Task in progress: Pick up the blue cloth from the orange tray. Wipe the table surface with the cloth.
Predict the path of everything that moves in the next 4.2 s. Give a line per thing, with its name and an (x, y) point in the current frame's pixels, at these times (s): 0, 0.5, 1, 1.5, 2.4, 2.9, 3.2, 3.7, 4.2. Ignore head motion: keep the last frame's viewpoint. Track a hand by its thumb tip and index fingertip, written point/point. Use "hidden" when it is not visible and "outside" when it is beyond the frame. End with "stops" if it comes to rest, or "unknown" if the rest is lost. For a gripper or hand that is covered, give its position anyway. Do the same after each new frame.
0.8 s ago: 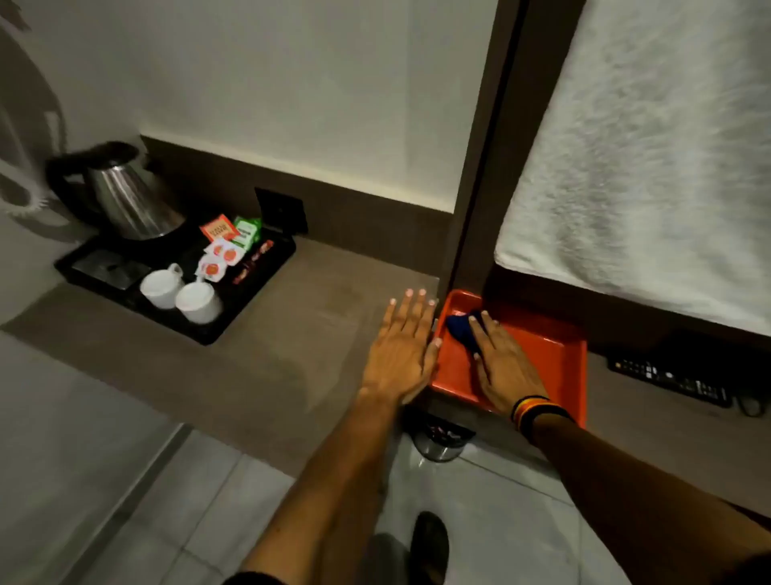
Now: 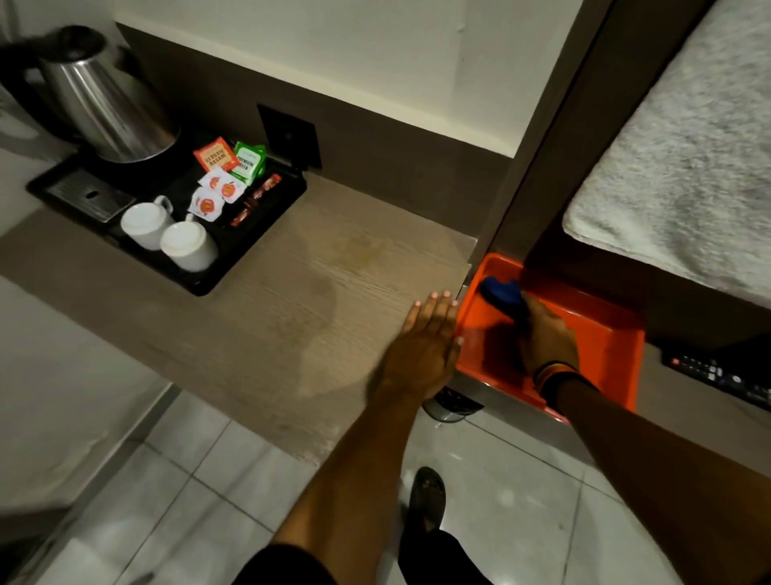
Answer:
blue cloth: (506, 300) (365, 387) (344, 327) (325, 337) (375, 278) (388, 250) (318, 320) (299, 330) (298, 366)
left hand: (460, 339)/(454, 302) (295, 396)/(281, 353) (234, 357)/(211, 324) (228, 358)/(211, 328) (218, 338)/(221, 307) (227, 340)/(221, 317) (226, 343)/(225, 313) (228, 344)/(217, 314) (225, 341)/(210, 304)
right hand: (528, 328)/(526, 293) (367, 377)/(374, 360) (309, 322)/(311, 287) (292, 327)/(281, 297) (350, 266)/(346, 242) (366, 234)/(368, 214) (296, 315)/(278, 292) (275, 326)/(250, 305) (270, 363)/(248, 340)

